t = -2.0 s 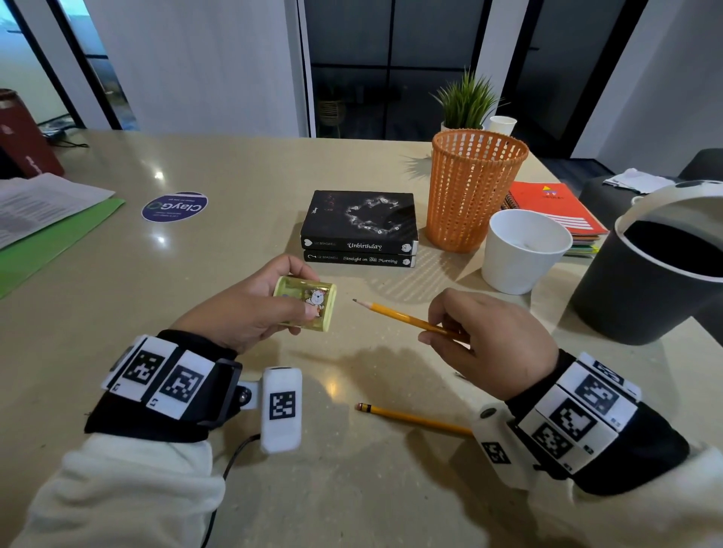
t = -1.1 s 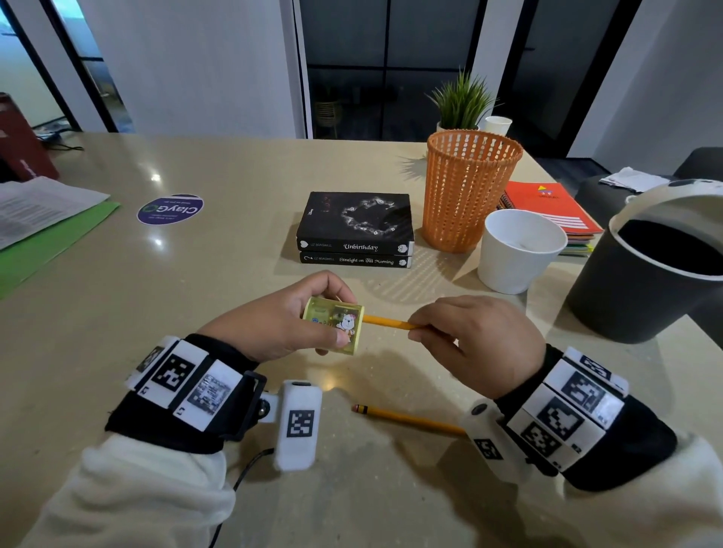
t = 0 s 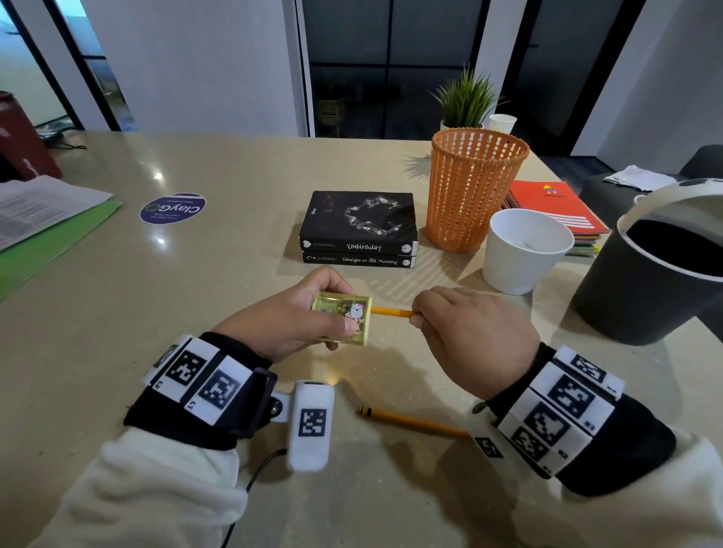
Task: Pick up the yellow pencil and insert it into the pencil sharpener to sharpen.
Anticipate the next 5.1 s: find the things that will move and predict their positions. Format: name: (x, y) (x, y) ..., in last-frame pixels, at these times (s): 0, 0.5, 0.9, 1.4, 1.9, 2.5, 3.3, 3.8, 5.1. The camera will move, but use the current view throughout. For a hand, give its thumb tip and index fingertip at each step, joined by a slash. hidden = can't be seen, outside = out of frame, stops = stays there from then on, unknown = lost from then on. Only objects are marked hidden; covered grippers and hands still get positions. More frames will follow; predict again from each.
yellow pencil sharpener: (341, 315) (338, 320) (346, 321) (349, 328) (348, 326) (352, 326) (337, 328) (298, 306) (296, 308)
yellow pencil: (403, 313) (397, 320) (411, 325) (399, 329) (409, 331) (398, 327) (393, 332) (417, 318) (431, 329)
left hand: (355, 333)/(356, 301) (351, 335)/(352, 307) (362, 336)/(361, 305) (366, 340)/(366, 310) (364, 337)/(365, 308) (370, 337)/(366, 311) (354, 344)/(356, 314) (307, 323)/(311, 293) (304, 325)/(310, 293)
right hand: (412, 315)/(420, 326) (403, 322)/(418, 334) (394, 325)/(410, 318) (403, 330)/(418, 343) (386, 334)/(407, 323) (403, 328)/(418, 343) (404, 335)/(411, 349) (415, 325)/(419, 320) (431, 327)/(430, 326)

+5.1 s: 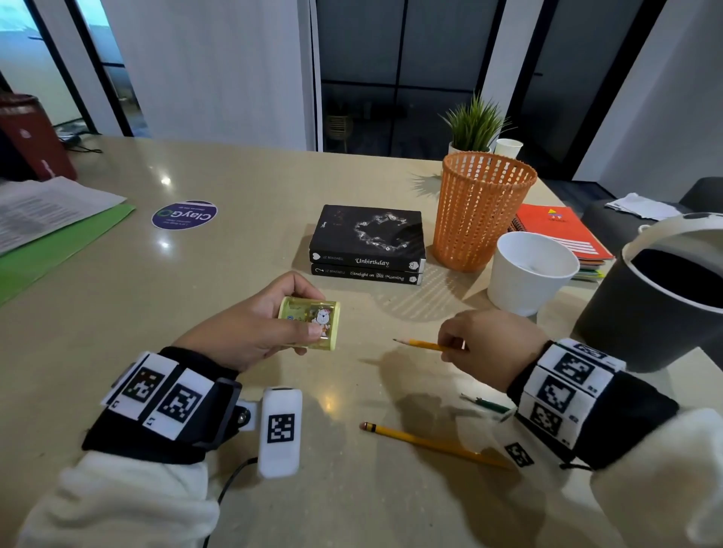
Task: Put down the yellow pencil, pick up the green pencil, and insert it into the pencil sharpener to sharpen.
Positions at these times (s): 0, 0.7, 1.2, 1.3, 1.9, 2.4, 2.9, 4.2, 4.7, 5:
yellow pencil sharpener: (310, 321) (323, 334) (320, 328) (323, 328) (349, 345) (348, 345) (350, 333) (375, 341) (368, 341) (354, 333)
yellow pencil: (438, 347) (446, 354) (441, 372) stops
green pencil: (495, 407) (495, 407) (495, 407) (495, 407) (544, 428) (539, 419) (538, 369) (480, 392) (459, 390) (459, 404)
left hand: (317, 338)/(323, 306) (334, 349)/(336, 322) (328, 343)/(332, 316) (335, 344)/(336, 317) (364, 371)/(359, 330) (364, 372)/(358, 332) (366, 343)/(360, 317) (393, 366)/(390, 315) (388, 371)/(384, 319) (367, 361)/(376, 307)
right hand: (438, 345)/(437, 344) (461, 357)/(455, 356) (464, 333)/(461, 322) (483, 341)/(483, 329) (537, 416)/(531, 410) (526, 413)/(530, 408) (505, 355)/(508, 350) (461, 371)/(458, 372) (446, 362)/(447, 374) (447, 370)/(436, 364)

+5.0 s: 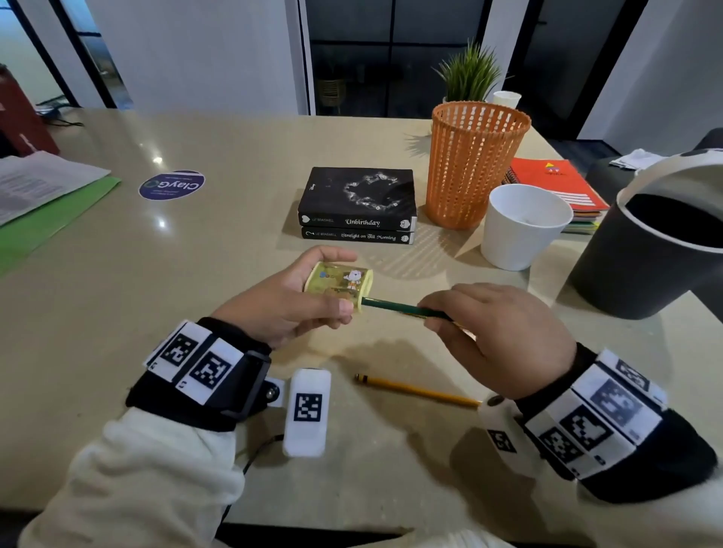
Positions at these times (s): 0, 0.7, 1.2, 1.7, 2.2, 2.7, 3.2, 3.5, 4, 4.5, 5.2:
yellow pencil sharpener: (339, 285) (350, 280) (364, 273) (345, 258) (346, 259) (348, 258) (354, 262) (346, 256) (349, 265) (348, 260) (357, 269)
green pencil: (411, 310) (414, 306) (420, 298) (414, 276) (404, 286) (404, 276) (406, 286) (411, 275) (403, 290) (411, 277) (407, 295)
left hand: (352, 310)/(360, 259) (371, 300)/(365, 253) (395, 297)/(376, 245) (376, 288)/(363, 239) (369, 285)/(362, 231) (369, 281)/(365, 239) (374, 283)/(370, 232) (367, 276)/(361, 228) (375, 295)/(364, 237) (373, 282)/(367, 240) (380, 300)/(372, 243)
right hand: (430, 314)/(422, 311) (427, 307)/(423, 316) (430, 299)/(448, 322) (426, 288)/(428, 282) (405, 279)/(414, 308) (414, 282)/(427, 292) (406, 280)/(415, 310) (419, 282)/(434, 290) (404, 287)/(428, 311) (414, 282)/(432, 291) (409, 293)/(437, 322)

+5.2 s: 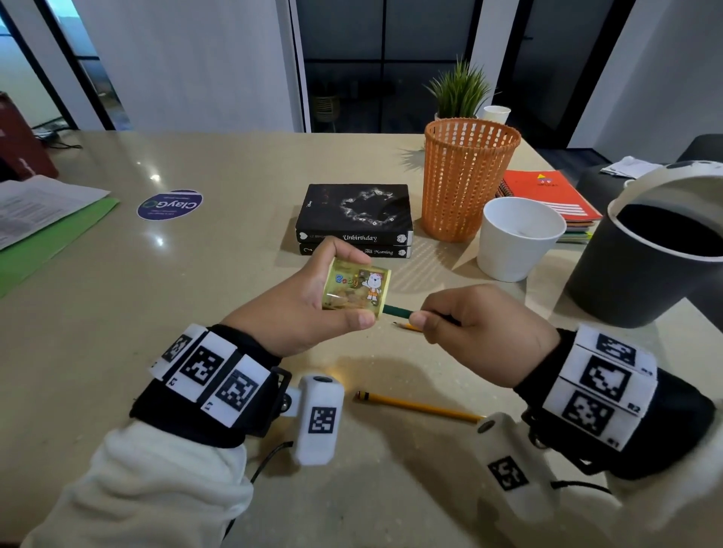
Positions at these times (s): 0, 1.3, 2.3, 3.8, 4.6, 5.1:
yellow pencil sharpener: (356, 288) (344, 287) (345, 295) (343, 278) (341, 274) (332, 274)
green pencil: (406, 313) (398, 310) (393, 316) (412, 292) (394, 297) (393, 285)
left hand: (379, 319)/(370, 262) (365, 312)/(358, 260) (364, 321)/(356, 265) (368, 297)/(357, 256) (357, 299)/(351, 245) (360, 298)/(347, 253)
right hand: (408, 310)/(436, 339) (396, 308)/(404, 319) (396, 311)/(407, 337) (407, 295)/(410, 298) (396, 290)/(404, 311) (397, 282)/(407, 296)

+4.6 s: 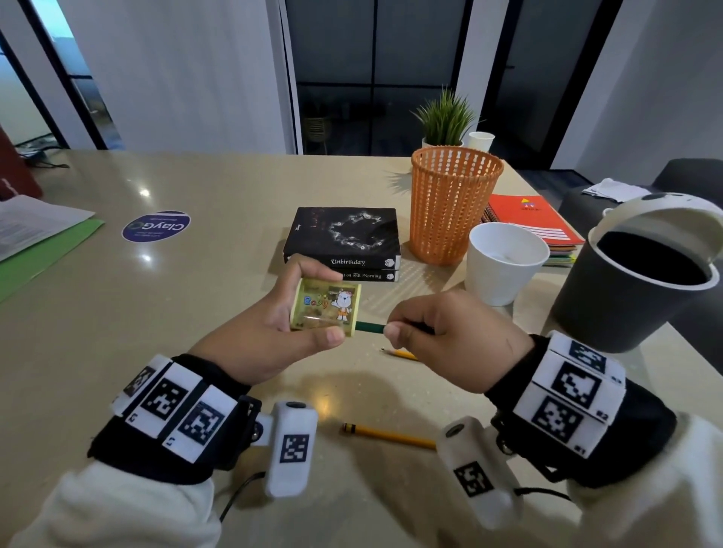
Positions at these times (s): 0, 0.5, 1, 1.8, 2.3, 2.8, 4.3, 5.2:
yellow pencil sharpener: (325, 307) (317, 306) (317, 312) (327, 320) (325, 329) (316, 330) (279, 308) (307, 323)
green pencil: (380, 329) (378, 317) (374, 328) (381, 340) (379, 347) (380, 344) (409, 337) (399, 343)
left hand: (342, 333)/(336, 277) (344, 332)/(332, 284) (333, 333)/(334, 286) (343, 350)/(334, 297) (344, 359)/(339, 307) (330, 361)/(331, 306) (292, 337)/(294, 285) (324, 353)/(325, 301)
right hand: (381, 322)/(390, 344) (383, 315)/(393, 327) (386, 325)/(403, 348) (387, 329)/(406, 360) (385, 337)/(403, 365) (381, 349)/(396, 357) (402, 346)/(419, 345) (396, 347)/(402, 349)

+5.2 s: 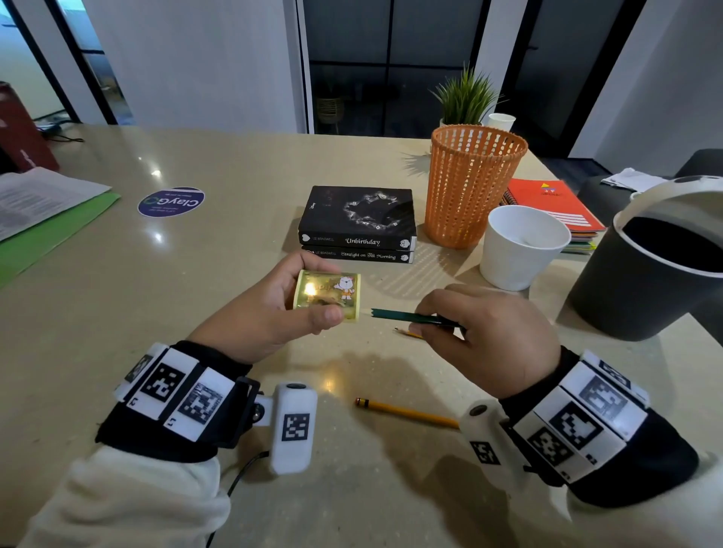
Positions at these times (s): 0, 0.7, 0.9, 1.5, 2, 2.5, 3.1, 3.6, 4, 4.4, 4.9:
yellow pencil sharpener: (328, 294) (333, 296) (333, 296) (332, 298) (332, 294) (341, 291) (347, 292) (343, 285) (335, 282) (343, 284) (346, 288)
green pencil: (418, 319) (389, 320) (389, 324) (386, 313) (387, 312) (389, 312) (399, 299) (386, 303) (389, 292) (390, 307) (391, 301)
left hand: (346, 323)/(345, 274) (350, 320)/(350, 274) (347, 323)/(347, 269) (340, 293)/(344, 284) (346, 299)/(347, 278) (361, 302)/(355, 271) (347, 283)/(355, 277) (355, 290)/(352, 266) (338, 277)/(345, 265) (354, 291)/(355, 260) (360, 302)/(356, 267)
right hand: (416, 322)/(420, 325) (401, 320)/(401, 330) (396, 321)/(397, 338) (403, 315)/(410, 320) (404, 327)/(403, 317) (393, 305)/(410, 324) (406, 299)/(434, 311) (392, 288)/(421, 315) (399, 292)/(422, 302) (393, 299)/(421, 326) (399, 306)/(420, 305)

